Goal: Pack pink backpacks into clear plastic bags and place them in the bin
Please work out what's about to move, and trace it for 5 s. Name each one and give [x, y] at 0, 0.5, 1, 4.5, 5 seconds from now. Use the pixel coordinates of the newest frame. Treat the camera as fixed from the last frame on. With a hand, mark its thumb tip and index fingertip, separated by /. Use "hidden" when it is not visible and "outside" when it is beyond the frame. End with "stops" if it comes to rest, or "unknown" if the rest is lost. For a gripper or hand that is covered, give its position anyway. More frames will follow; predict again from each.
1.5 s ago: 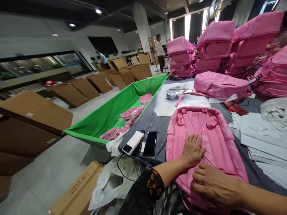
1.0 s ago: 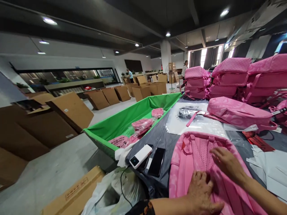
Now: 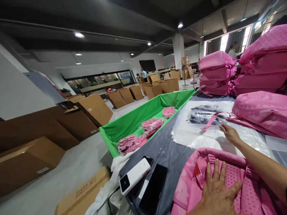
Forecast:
pink backpack: [222, 190] outside outside hidden hidden
clear plastic bag: [209, 124] [216, 137] [229, 191] hidden hidden
left hand: outside/[244, 178] [238, 174]/[236, 169] outside unknown
right hand: [218, 127]/[220, 131] [267, 168]/[258, 166] outside unknown

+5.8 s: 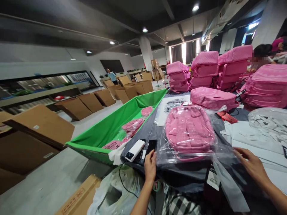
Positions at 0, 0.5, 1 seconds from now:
left hand: [156, 152]/[156, 153] [211, 175]/[209, 168] [216, 173]/[211, 172]
right hand: [232, 151]/[231, 150] [221, 175]/[222, 167] [226, 185]/[216, 185]

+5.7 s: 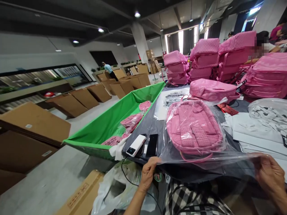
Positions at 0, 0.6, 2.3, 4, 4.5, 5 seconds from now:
left hand: [156, 162]/[161, 163] [195, 158]/[188, 152] [192, 146]/[184, 150] [180, 146]/[177, 147] [184, 146]/[175, 148] [182, 145]/[175, 147]
right hand: [255, 152]/[252, 156] [246, 143]/[243, 147] outside [277, 150]/[282, 153] outside outside

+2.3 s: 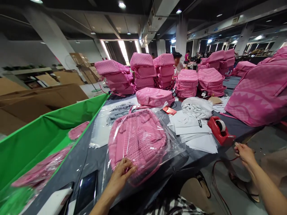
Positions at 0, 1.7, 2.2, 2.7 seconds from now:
pink backpack: [138, 142] [142, 138] [137, 141] [137, 142]
left hand: [138, 165]/[131, 173] [125, 171]/[123, 174] [127, 170]/[120, 177] [126, 170]/[120, 176]
right hand: [229, 139]/[236, 146] [193, 134]/[196, 134] [227, 131]/[229, 135] [217, 142]/[224, 150]

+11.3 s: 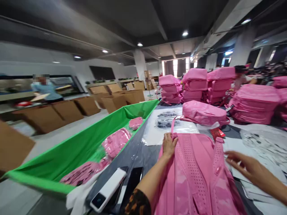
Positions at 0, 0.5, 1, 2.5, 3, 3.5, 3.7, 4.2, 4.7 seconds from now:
pink backpack: [195, 176] [192, 169] [192, 172] [199, 169] [202, 182] [192, 172] [186, 165] [187, 162] [188, 173]
left hand: [175, 138]/[174, 134] [212, 149]/[216, 147] [216, 151]/[215, 150] [207, 159]/[199, 149] unknown
right hand: [224, 163]/[221, 158] [214, 140]/[218, 141] [229, 146]/[232, 146] [206, 137]/[203, 129] [206, 129]/[207, 126] [194, 139]/[194, 133] [191, 142]/[190, 135] [191, 148]/[192, 142] [194, 160]/[193, 155]

